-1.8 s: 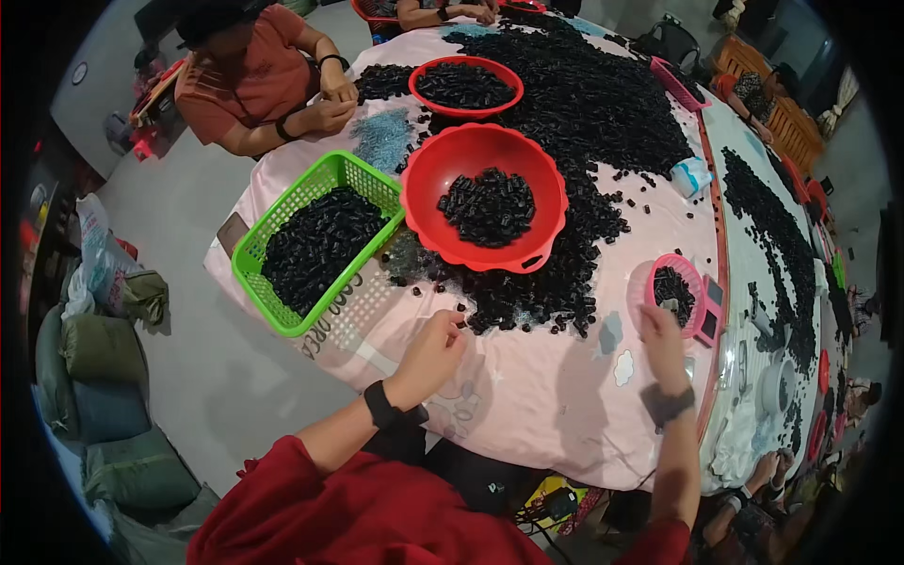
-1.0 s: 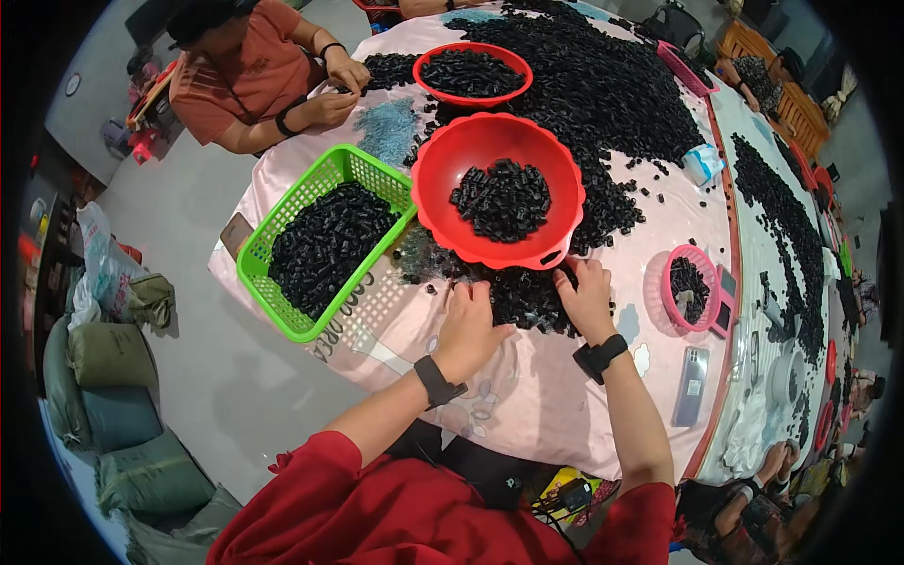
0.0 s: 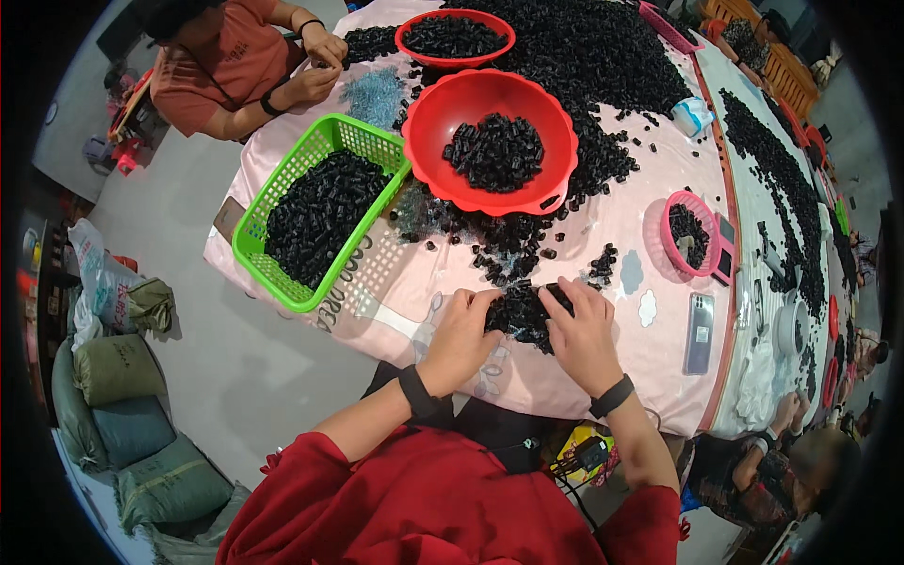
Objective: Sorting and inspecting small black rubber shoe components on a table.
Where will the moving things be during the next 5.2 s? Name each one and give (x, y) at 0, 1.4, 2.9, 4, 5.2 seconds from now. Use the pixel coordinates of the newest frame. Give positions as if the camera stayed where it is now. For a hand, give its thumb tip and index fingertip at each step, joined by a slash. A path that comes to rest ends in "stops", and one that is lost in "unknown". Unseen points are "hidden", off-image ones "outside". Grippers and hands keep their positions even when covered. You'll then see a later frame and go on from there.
left hand: (496, 334)/(497, 297) (515, 366)/(520, 354) (577, 412)/(579, 388) (537, 324)/(545, 319) (481, 268)/(486, 267)
right hand: (556, 323)/(547, 292) (534, 374)/(538, 362) (601, 316)/(599, 298) (597, 325)/(594, 310) (469, 411)/(446, 409)

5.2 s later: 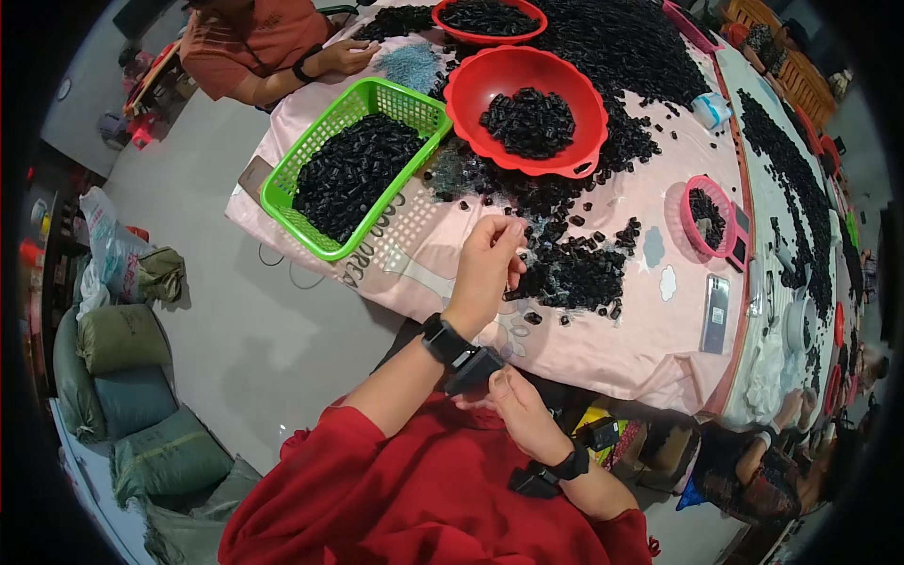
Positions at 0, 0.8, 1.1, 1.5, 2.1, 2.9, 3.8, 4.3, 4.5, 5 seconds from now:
small black rubber piece: (533, 318) (533, 322) (532, 322) (532, 333) (547, 347) (549, 350) (552, 355) (548, 355) (545, 355) (547, 348)
left hand: (515, 226)/(518, 227) (528, 329)/(534, 315) (526, 332)/(530, 318) (531, 332)/(539, 332) (541, 346)/(558, 344) (541, 344)/(552, 339) (545, 351)/(552, 346) (540, 353)/(546, 349) (539, 353)/(545, 352) (541, 349)/(553, 346)
right hand: (497, 370)/(471, 369) (573, 330)/(575, 323) (578, 333)/(582, 330) (588, 332)/(590, 326) (570, 349)/(568, 341) (568, 357)/(569, 343) (561, 359)/(560, 342) (578, 339)/(582, 323) (571, 336)/(570, 322) (572, 338)/(575, 330)

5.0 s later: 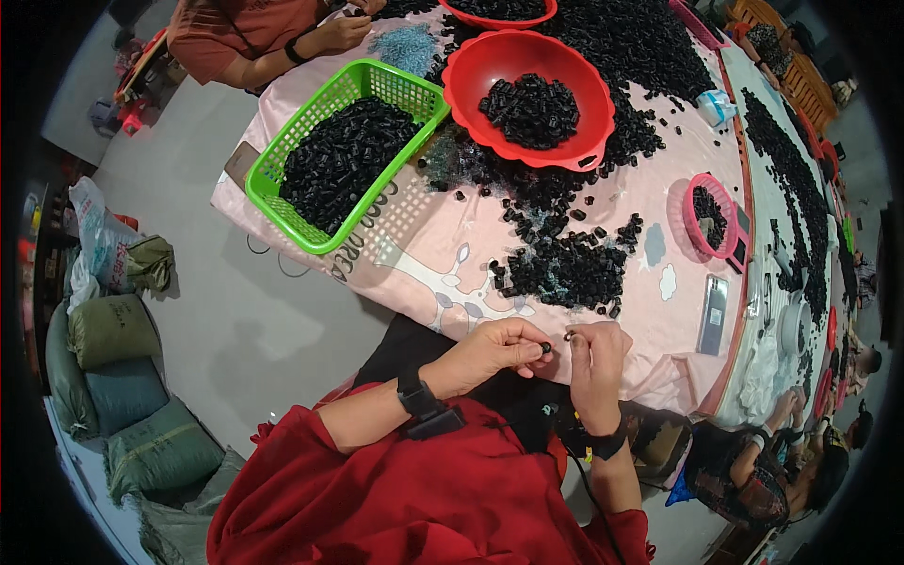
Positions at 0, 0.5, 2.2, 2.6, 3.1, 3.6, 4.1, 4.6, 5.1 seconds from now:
small black rubber piece: (545, 347) (549, 345) (549, 363) (547, 345) (489, 307) (498, 321) (508, 337) stops
small black rubber cap: (568, 336) (557, 345) (552, 363) (547, 345) hidden hidden hidden hidden hidden
small black rubber piece: hidden hidden hidden hidden hidden (512, 294) (534, 346) (541, 352) (544, 353)
left hand: (538, 349)/(550, 345) (543, 347)/(550, 346) (546, 356)/(545, 371) (540, 344)/(544, 355) (514, 312)/(512, 311) (514, 304)/(509, 292) (529, 341)/(539, 348) (537, 345)/(550, 349) (537, 348)/(550, 344)
right hand: (571, 338)/(574, 329) (564, 348)/(565, 340) (538, 377)/(552, 367) (552, 363)/(563, 341) (573, 326)/(571, 298) (587, 329)/(591, 322) (576, 336)/(578, 330) (565, 354)/(567, 346) (564, 357)/(569, 348)

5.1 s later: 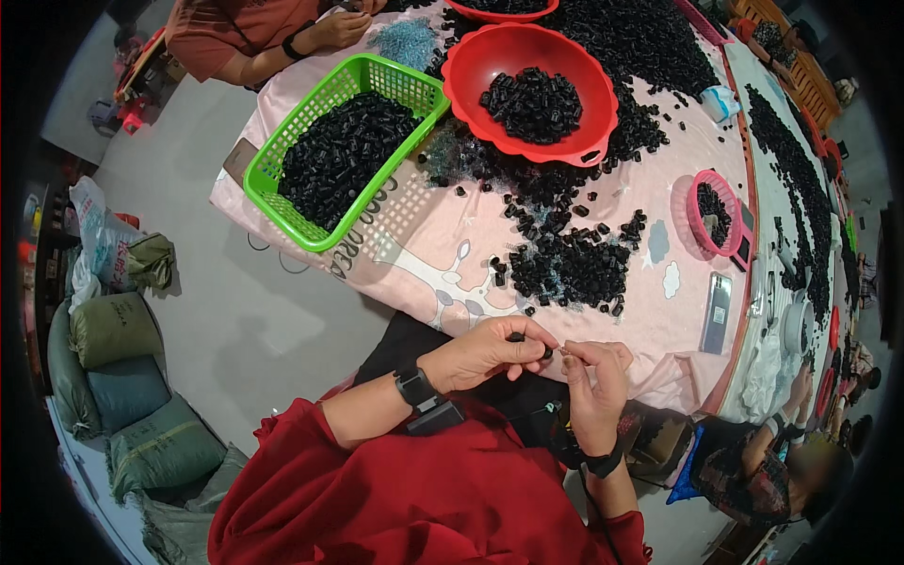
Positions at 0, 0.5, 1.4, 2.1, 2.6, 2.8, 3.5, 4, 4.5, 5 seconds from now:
small black rubber piece: (516, 338) (518, 341) (507, 361) (509, 342) (509, 344) (508, 343) hidden hidden hidden hidden
small black rubber piece: (547, 352) (552, 352) (538, 382) (545, 347) (546, 347) (546, 348) (548, 358) (551, 357) (545, 364) (538, 347)
small black rubber cap: (530, 311) (530, 311) (530, 311) (558, 342) (552, 344) (549, 344) (552, 355) (552, 356) (546, 364) (542, 347)
left hand: (539, 347)/(553, 343) (545, 352)/(554, 344) (531, 381)/(539, 378) (539, 350)/(548, 345) (539, 354)/(547, 349) (539, 353)/(545, 349) (538, 359)/(546, 358) (545, 351)/(550, 361) (543, 357)/(537, 375) (534, 337)/(546, 344)
right hand: (567, 356)/(572, 347) (565, 356)/(566, 346) (531, 325)/(539, 315) (561, 347)/(565, 342) (555, 351)/(560, 343) (552, 359)/(558, 343) (542, 373)/(557, 358) (540, 373)/(556, 357) (534, 379)/(550, 374) (559, 353)/(572, 323)

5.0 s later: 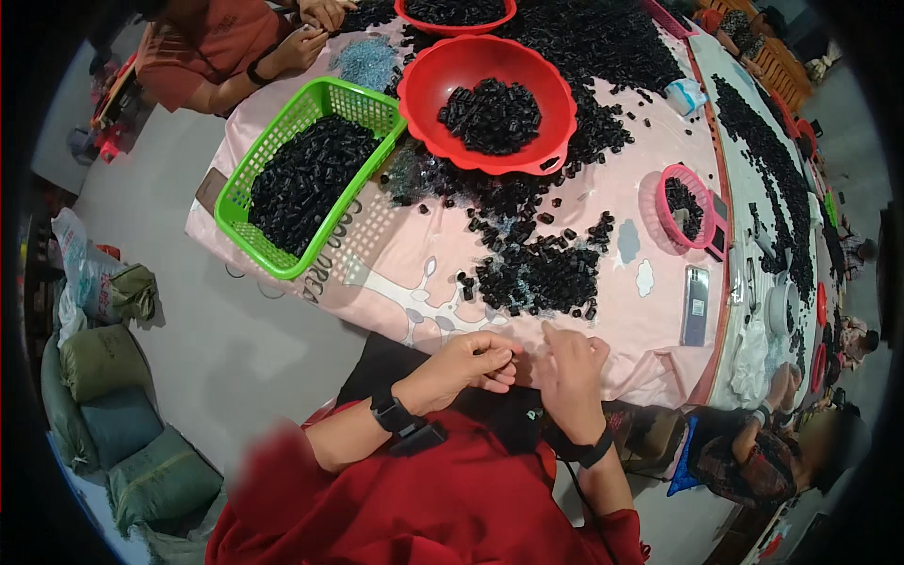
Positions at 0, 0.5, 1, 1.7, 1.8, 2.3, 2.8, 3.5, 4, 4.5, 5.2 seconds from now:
red scalloped plastic bowl: (487, 105) (487, 105) (487, 105) (487, 105) (487, 105) (487, 105) (487, 105) (487, 105) (488, 105) (533, 116) (570, 180)
small black rubber piece: hidden hidden (496, 356) (488, 274) (490, 272) hidden hidden hidden hidden hidden hidden
small black rubber piece: (513, 356) (502, 348) (508, 346) (498, 261) (501, 258) hidden hidden hidden hidden hidden hidden
small black rubber cap: (516, 356) (507, 347) (513, 344) (503, 254) (505, 252) hidden hidden hidden hidden hidden hidden
left hand: (508, 347)/(521, 352) (499, 332)/(517, 349) (498, 322)/(526, 344) (487, 237)/(518, 250) (493, 237)/(522, 250) (516, 262)/(528, 256) (513, 245)/(527, 260) (522, 243)/(536, 253) (480, 233)/(497, 235) (490, 201)/(499, 185) (587, 209)/(588, 182)
right hand: (534, 361)/(544, 331) (558, 351)/(561, 316) (555, 346)/(551, 319) (562, 347)/(556, 328) (563, 347)/(557, 328) (560, 344)/(556, 329) (561, 350)/(555, 333) (619, 295)/(613, 282) (547, 149)/(532, 163) (600, 173)/(589, 172) (624, 232)/(613, 229)

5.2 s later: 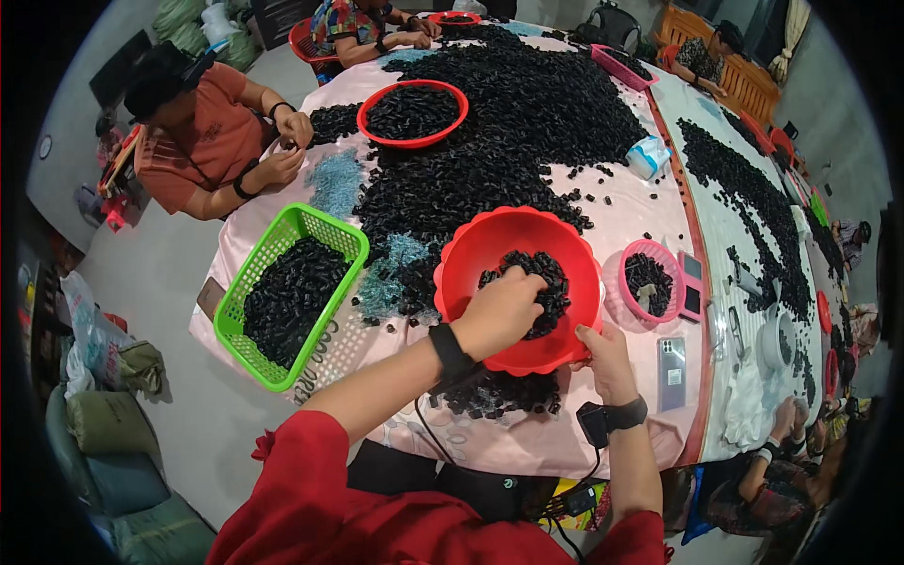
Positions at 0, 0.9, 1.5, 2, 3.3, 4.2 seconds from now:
left hand: (537, 312)/(539, 285) (524, 326)/(522, 321) (499, 391)/(512, 383) (509, 431)/(506, 392) (452, 415)/(449, 401) (470, 439)/(468, 426)
right hand: (580, 326)/(571, 323) (575, 329)/(566, 330) (592, 348)/(582, 346) (575, 385)/(565, 378) (506, 431)/(499, 412) (541, 396)/(541, 371)

